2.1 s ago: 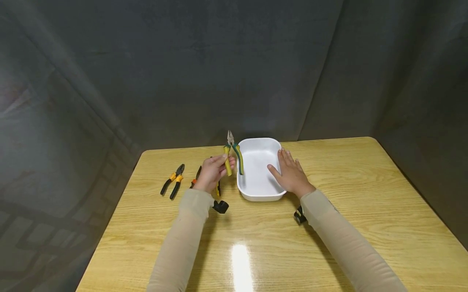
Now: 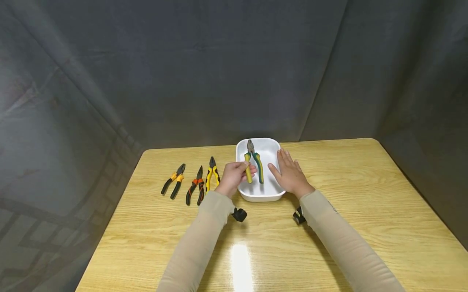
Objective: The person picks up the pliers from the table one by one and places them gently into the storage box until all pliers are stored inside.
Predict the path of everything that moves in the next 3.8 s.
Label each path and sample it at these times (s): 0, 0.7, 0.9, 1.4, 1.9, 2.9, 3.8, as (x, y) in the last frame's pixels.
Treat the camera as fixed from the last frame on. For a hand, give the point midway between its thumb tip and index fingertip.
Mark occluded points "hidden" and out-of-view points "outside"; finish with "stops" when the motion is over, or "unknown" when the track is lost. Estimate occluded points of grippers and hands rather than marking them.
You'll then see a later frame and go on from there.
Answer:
green and yellow pliers: (253, 160) (254, 162) (254, 164) (256, 165) (256, 167) (257, 170) (258, 173)
left hand: (252, 164) (253, 165) (254, 167) (256, 168) (256, 170) (257, 173) (256, 176)

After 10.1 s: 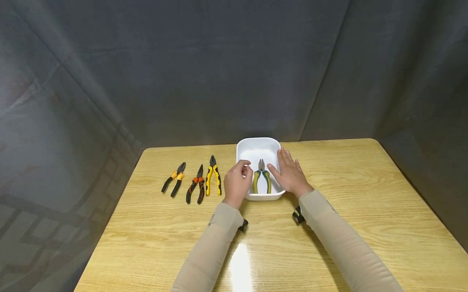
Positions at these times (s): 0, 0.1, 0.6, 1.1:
left hand: (252, 166) (250, 165) (240, 163) (229, 164)

